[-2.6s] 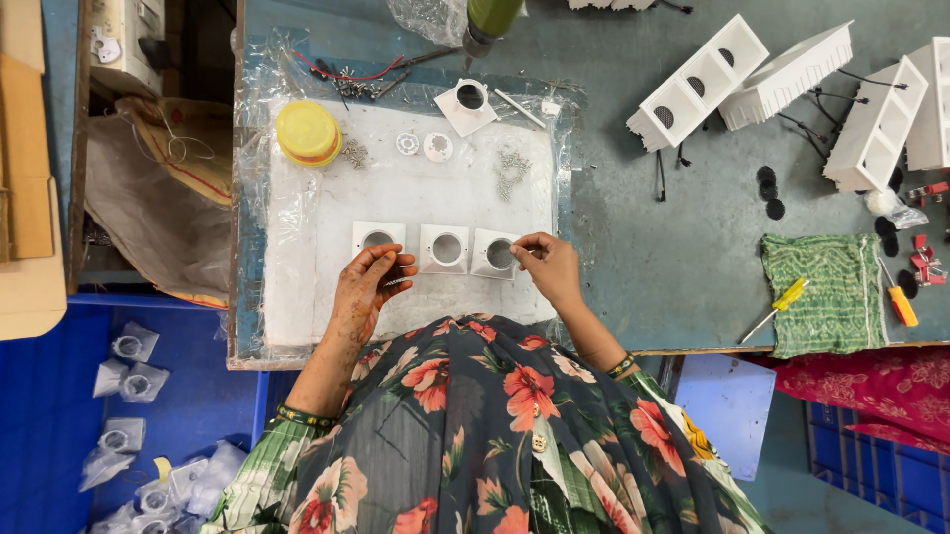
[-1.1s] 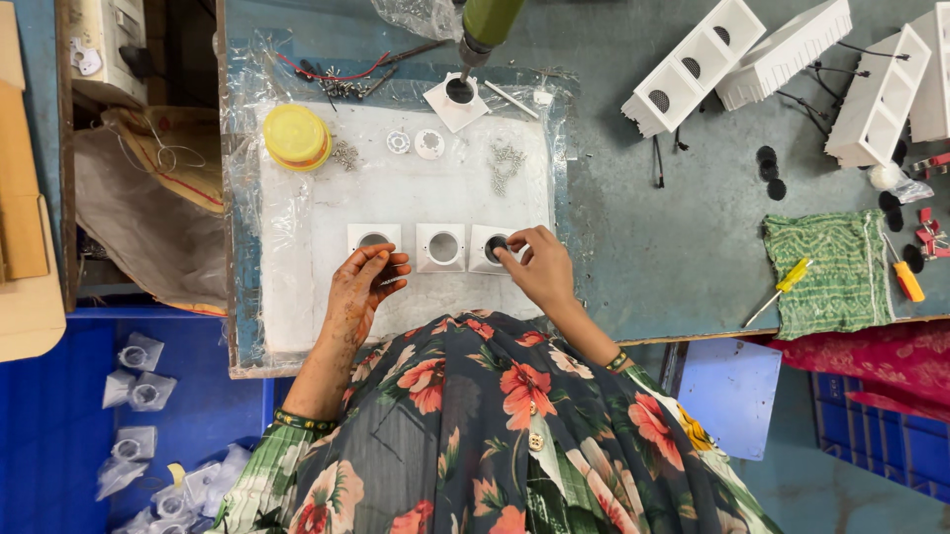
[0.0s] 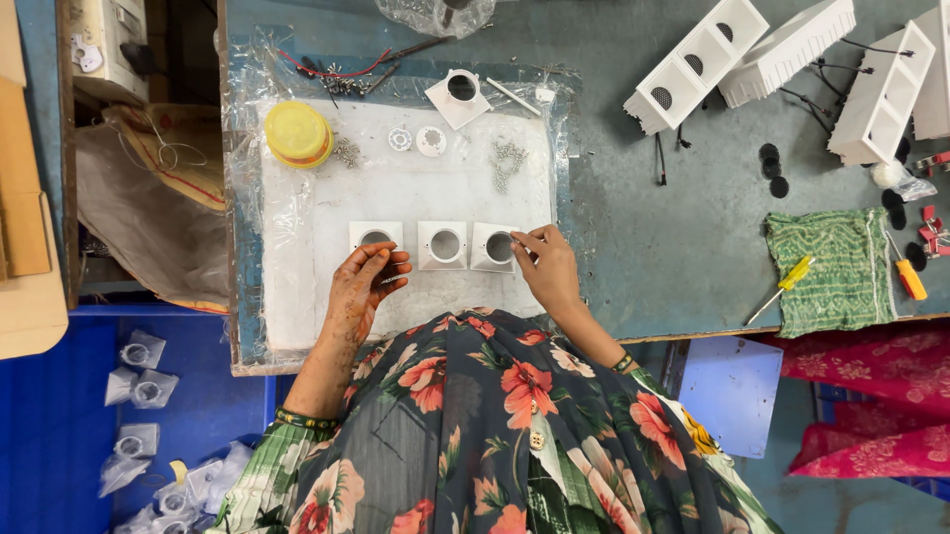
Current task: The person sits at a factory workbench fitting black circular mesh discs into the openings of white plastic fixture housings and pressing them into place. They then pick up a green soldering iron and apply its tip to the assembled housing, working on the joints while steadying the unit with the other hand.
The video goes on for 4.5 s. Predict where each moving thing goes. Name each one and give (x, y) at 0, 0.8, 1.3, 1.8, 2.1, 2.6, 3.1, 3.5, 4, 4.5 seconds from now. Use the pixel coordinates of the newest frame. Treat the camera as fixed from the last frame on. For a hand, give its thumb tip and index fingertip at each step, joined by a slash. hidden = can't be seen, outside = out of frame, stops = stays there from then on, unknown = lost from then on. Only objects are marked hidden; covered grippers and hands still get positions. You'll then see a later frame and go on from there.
black mesh disc: (386, 268) (457, 259) hidden hidden hidden hidden hidden hidden hidden hidden
left hand: (383, 250)/(394, 243) (476, 262)/(478, 246) (481, 267)/(479, 244) (482, 273)/(485, 239) (482, 277)/(486, 238) (484, 268)/(484, 234) (483, 281)/(488, 241) (480, 290)/(485, 253) stops
right hand: (511, 243)/(510, 229) (507, 241)/(511, 233) (506, 234)/(507, 236) (508, 241)/(512, 240) stops

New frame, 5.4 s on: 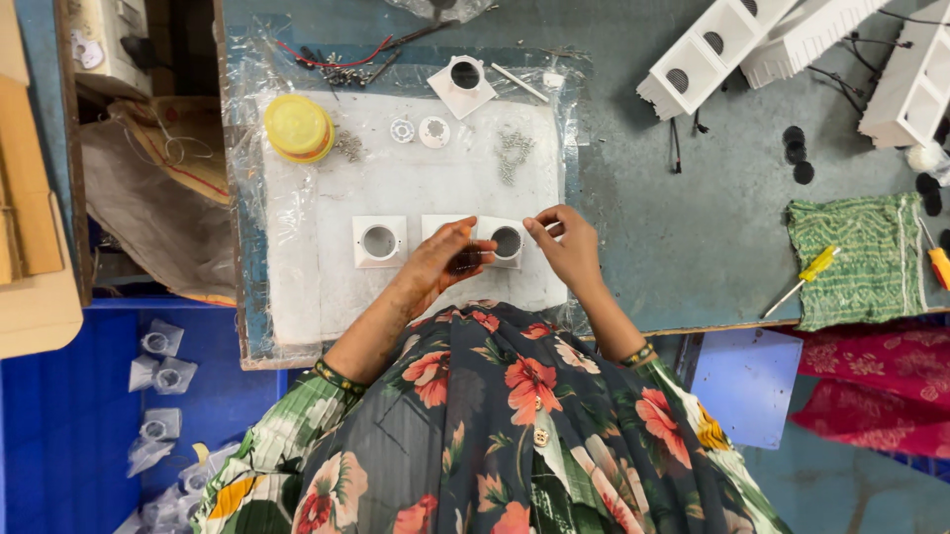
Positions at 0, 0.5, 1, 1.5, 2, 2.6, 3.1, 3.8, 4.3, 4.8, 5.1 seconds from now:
black mesh disc: hidden (467, 264) (462, 256) (448, 239) stops
black mesh disc: (465, 258) (453, 269) (435, 276) (410, 275) (413, 274) hidden hidden hidden (415, 265) (412, 268) (415, 244)
left hand: (466, 233)/(476, 219) (446, 239)/(468, 233) (437, 253)/(455, 244) (429, 274)/(425, 246) (429, 275)/(423, 244) (434, 282)/(432, 246) (436, 282)/(432, 245) (439, 281)/(436, 247) (390, 229)/(419, 222) (382, 231)/(417, 222) (352, 239)/(345, 208)
right hand: (518, 224)/(531, 223) (478, 259)/(481, 244) (479, 254)/(479, 245) (464, 234)/(465, 227) (462, 236)/(464, 230) (457, 255)/(458, 233) (460, 276)/(461, 233) (454, 279)/(450, 237) (448, 259)/(445, 235) (426, 264)/(423, 250) (425, 240)/(425, 235)

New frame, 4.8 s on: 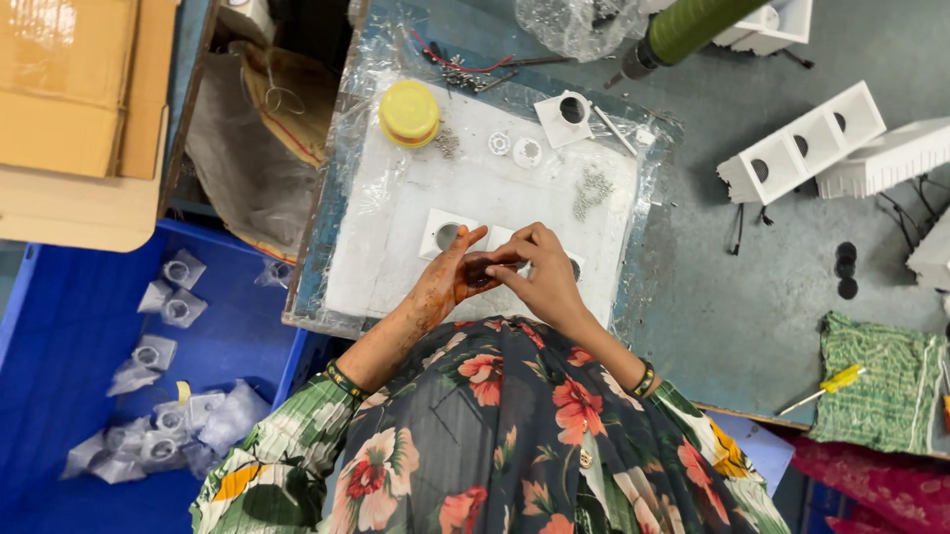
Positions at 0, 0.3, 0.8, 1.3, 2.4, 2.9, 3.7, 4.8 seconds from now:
black mesh disc: (478, 271) (486, 250) (449, 234) (450, 234) (452, 230) (445, 235) stops
left hand: (458, 229)/(484, 229) (432, 229)/(429, 198) (444, 259)/(431, 218) (443, 257)/(437, 229) (446, 256)/(444, 237) (439, 255)/(437, 237) (553, 313)/(561, 302) (722, 379)/(725, 367)
right hand: (493, 272)/(493, 257) (494, 248)/(494, 243) (462, 228)/(466, 223) (464, 244)/(462, 226) (463, 278)/(457, 237) (474, 263)/(472, 235) (606, 293)/(613, 283) outside

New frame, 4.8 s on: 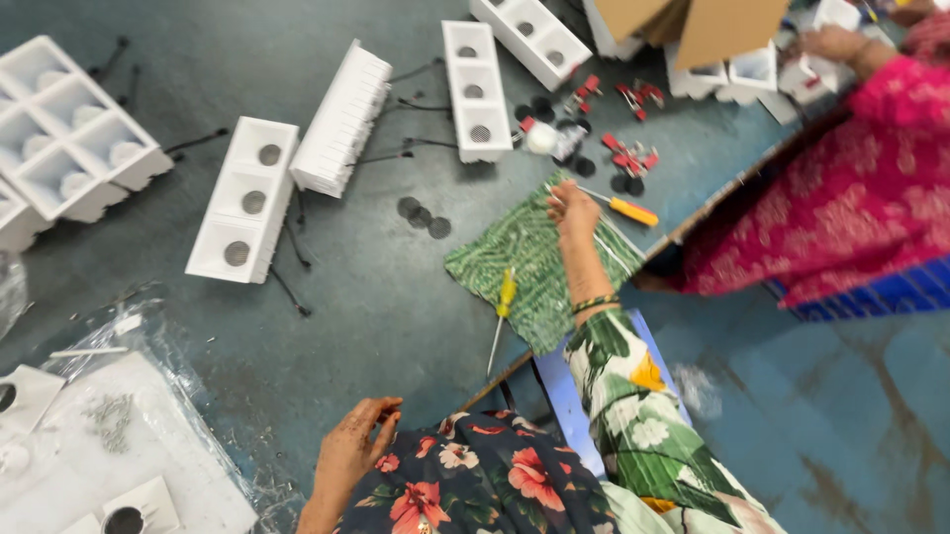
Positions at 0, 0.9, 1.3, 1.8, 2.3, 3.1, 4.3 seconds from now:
small clear bag of white discs: (552, 141) (483, 189) (397, 349) (365, 370) (360, 361) (362, 369) (364, 372)
left hand: (395, 417)/(393, 400) (384, 366)/(382, 354) (389, 373)/(379, 364) (340, 393)/(345, 382) (344, 376)/(345, 368) (336, 381)/(342, 369) (319, 389)/(316, 386)
right hand: (565, 162)/(551, 170) (476, 176)/(475, 180) (370, 347)/(376, 358) (362, 376)/(382, 383) (353, 352)/(354, 348) (369, 360)/(363, 364) (374, 361)/(374, 363)

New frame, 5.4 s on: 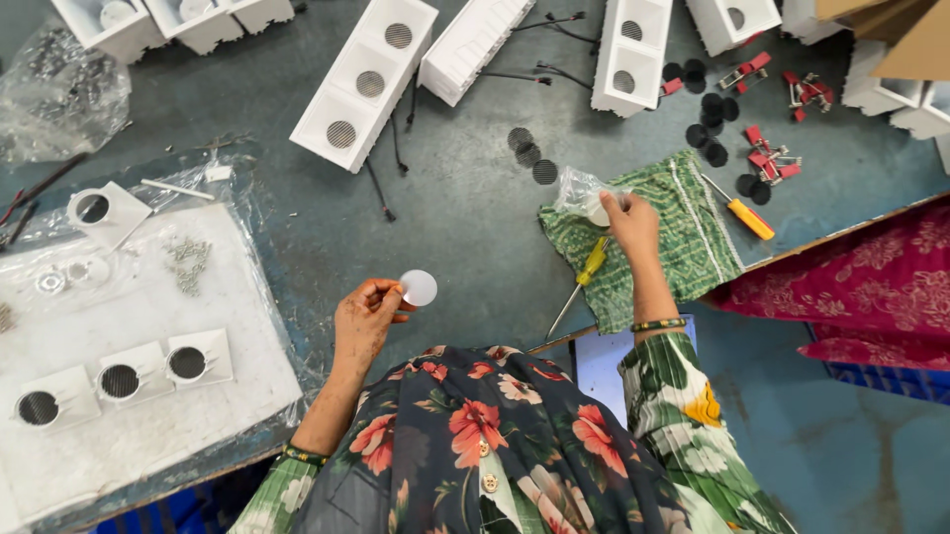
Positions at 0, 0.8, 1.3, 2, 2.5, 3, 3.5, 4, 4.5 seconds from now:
translucent white disc: (419, 288) (452, 278) (450, 285) (482, 268) (404, 315) (331, 357) (243, 352) (203, 346) (206, 343)
translucent white disc: (419, 288) (448, 279) (445, 287) (362, 270) (123, 284) (87, 288) (68, 330) (96, 384) (119, 374)
left hand: (396, 287)/(401, 285) (435, 289)/(435, 277) (435, 293)/(435, 282) (353, 268)/(350, 261) (117, 265)/(100, 263) (89, 267)/(72, 283) (68, 324)/(78, 316) (81, 384)/(85, 373) (102, 374)/(106, 363)
right hand: (595, 184)/(610, 194) (459, 285)/(463, 276) (466, 283)/(464, 276) (492, 266)/(488, 260) (408, 308)/(407, 302) (331, 349)/(336, 342) (223, 344)/(235, 326) (190, 338)/(203, 322) (200, 338)/(207, 321)

